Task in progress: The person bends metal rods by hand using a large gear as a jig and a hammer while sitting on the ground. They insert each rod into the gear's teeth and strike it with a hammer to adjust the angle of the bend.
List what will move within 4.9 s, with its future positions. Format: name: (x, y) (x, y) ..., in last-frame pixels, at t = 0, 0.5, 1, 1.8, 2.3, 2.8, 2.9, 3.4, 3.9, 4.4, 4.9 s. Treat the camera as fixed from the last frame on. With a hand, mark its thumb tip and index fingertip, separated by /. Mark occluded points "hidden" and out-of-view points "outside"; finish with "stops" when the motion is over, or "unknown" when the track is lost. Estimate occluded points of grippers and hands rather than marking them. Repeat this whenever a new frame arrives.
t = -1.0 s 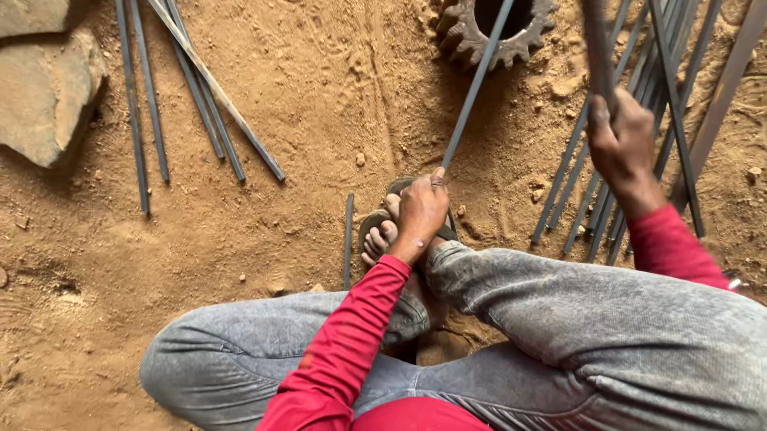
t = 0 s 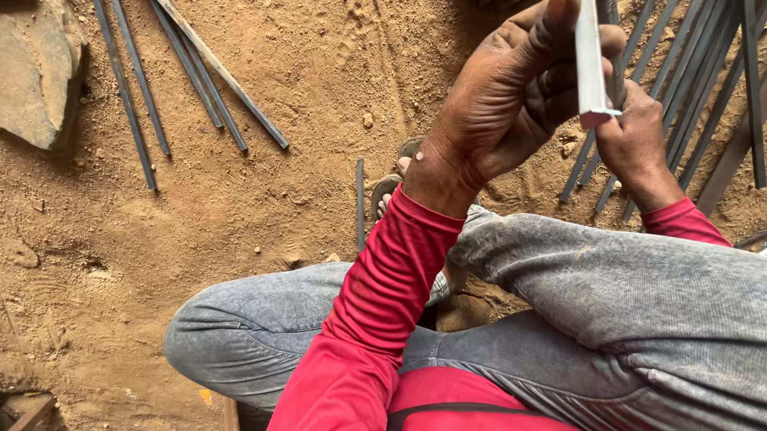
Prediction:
square steel rod: (588, 42) outside outside outside outside outside outside outside outside outside (575, 25)
hammer with long handle: (611, 36) outside outside outside outside outside outside outside outside outside (634, 29)
left hand: (542, 14)/(593, 14) outside/(510, 18) (479, 59)/(490, 83) outside (478, 75)/(478, 60) (461, 108)/(464, 109) (460, 107)/(461, 111) (452, 99)/(462, 117) (446, 91)/(454, 113) (453, 86)/(460, 106) (543, 16)/outside
right hand: (600, 95)/(599, 98) (695, 96)/(672, 98) (704, 2)/(677, 38) (610, 64)/(607, 85) (600, 72)/(597, 98) (707, 15)/(671, 44) outside/(649, 17) outside outside outside (628, 88)/(640, 104)

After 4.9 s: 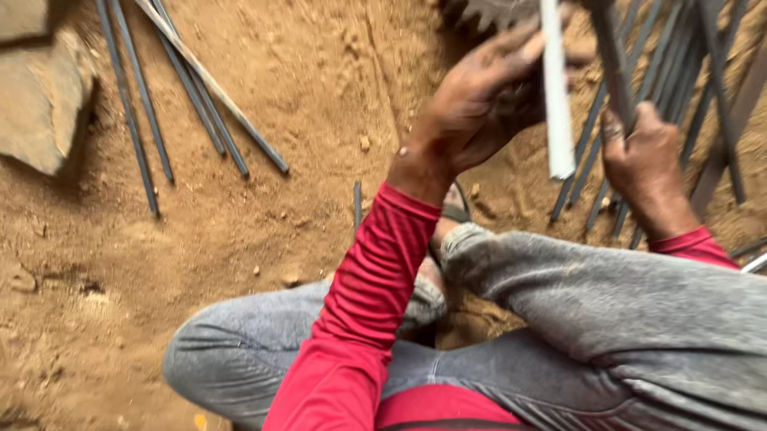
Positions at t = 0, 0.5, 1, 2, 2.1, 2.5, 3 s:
square steel rod: (554, 60) (573, 90) (493, 37) (538, 73) (559, 89) (574, 91) (488, 66)
hammer with long handle: (612, 60) (626, 87) (635, 42) (592, 58) (601, 80) (605, 67) (611, 47)
left hand: (524, 52)/(558, 33) (529, 50)/(545, 55) (480, 96)/(481, 98) (519, 61)/(550, 64) (527, 50)/(556, 54) (525, 48)/(559, 54) (472, 98)/(494, 98)
right hand: (610, 113)/(622, 128) (618, 121)/(625, 138) (639, 116)/(631, 132) (590, 106)/(600, 127) (591, 107)/(601, 129) (592, 118)/(605, 129) (620, 106)/(613, 129)

